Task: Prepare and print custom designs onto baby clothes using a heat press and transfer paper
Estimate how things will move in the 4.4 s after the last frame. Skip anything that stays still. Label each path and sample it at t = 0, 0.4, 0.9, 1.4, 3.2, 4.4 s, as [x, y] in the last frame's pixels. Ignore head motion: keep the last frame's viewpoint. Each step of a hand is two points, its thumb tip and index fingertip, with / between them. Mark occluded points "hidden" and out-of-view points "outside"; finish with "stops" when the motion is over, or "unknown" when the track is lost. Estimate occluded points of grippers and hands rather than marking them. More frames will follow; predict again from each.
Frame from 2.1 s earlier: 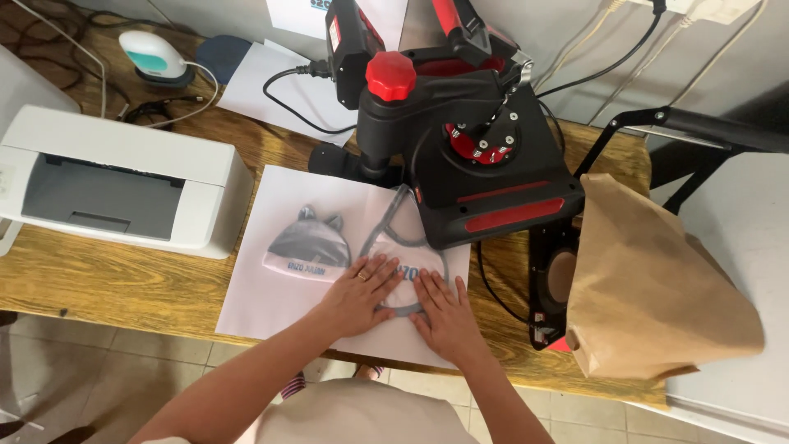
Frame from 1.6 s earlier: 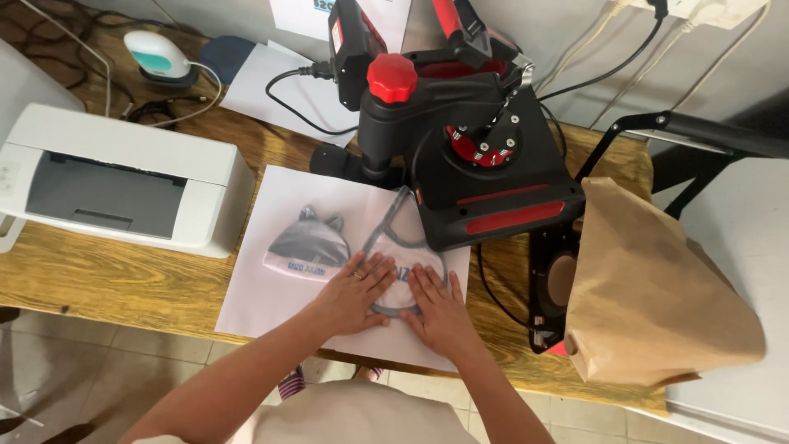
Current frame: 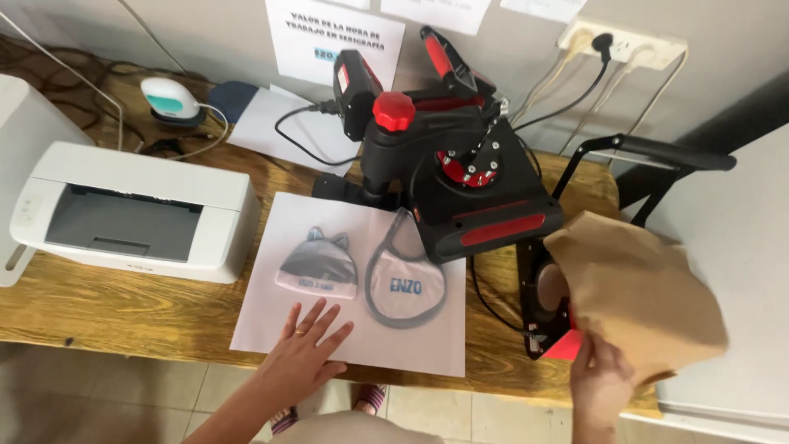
brown protective sheet: [639, 294] [538, 320] [408, 400] [286, 429] [258, 303] [349, 311]
left hand: [345, 365]/[352, 324] [367, 348]/[377, 295] [362, 384]/[405, 379] [209, 401]/[242, 386] [17, 299]/[151, 275] [266, 290]/[270, 260]
right hand: [589, 335]/[591, 328] [448, 323]/[450, 304] outside unknown

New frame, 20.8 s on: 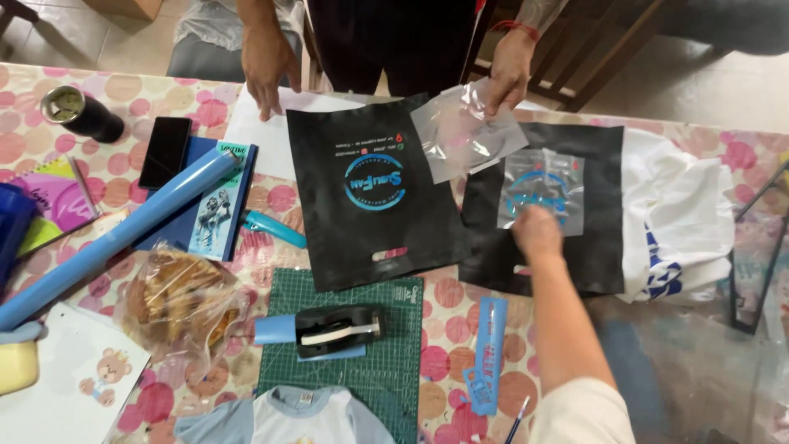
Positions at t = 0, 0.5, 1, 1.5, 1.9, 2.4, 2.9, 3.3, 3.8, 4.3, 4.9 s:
clear plastic bag of pastries: [185, 302] [185, 302] [185, 302] [185, 302] [185, 302] [173, 299] [125, 330] [66, 363] outside outside outside
right hand: [523, 216]/[524, 219] [500, 236]/[504, 241] outside outside outside outside [205, 385]/[170, 354] [171, 353]/[176, 346] outside outside outside

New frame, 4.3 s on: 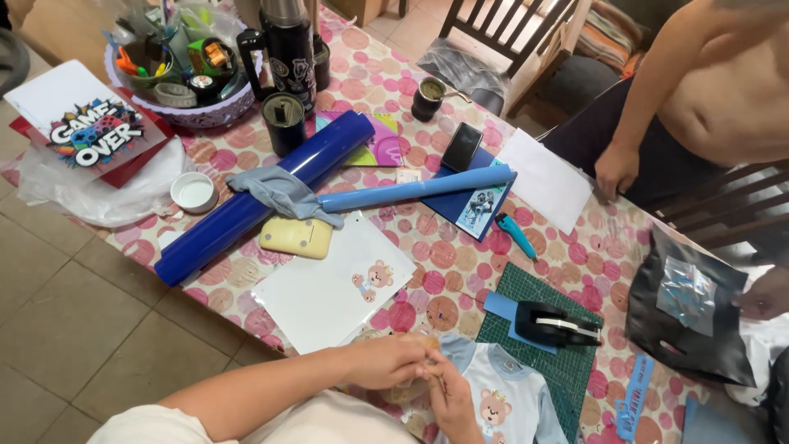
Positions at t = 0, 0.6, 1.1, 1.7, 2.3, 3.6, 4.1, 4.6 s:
clear plastic bag of pastries: [409, 368] [399, 363] [409, 376] [410, 369] [424, 376] [400, 382] [402, 369] [404, 360]
left hand: [426, 370]/[414, 373] [406, 372]/[406, 369] [411, 376]/[402, 372] [390, 341]/[380, 345] [409, 379]/[412, 394] [407, 382]/[396, 382] [391, 363]/[390, 370] [387, 350]/[390, 346]
right hand: [427, 374]/[419, 369] [421, 356]/[415, 359] [420, 379]/[421, 369] [436, 388]/[427, 381] [414, 393]/[407, 390] [410, 387]/[411, 378] [416, 390]/[418, 393] [414, 379]/[409, 363]

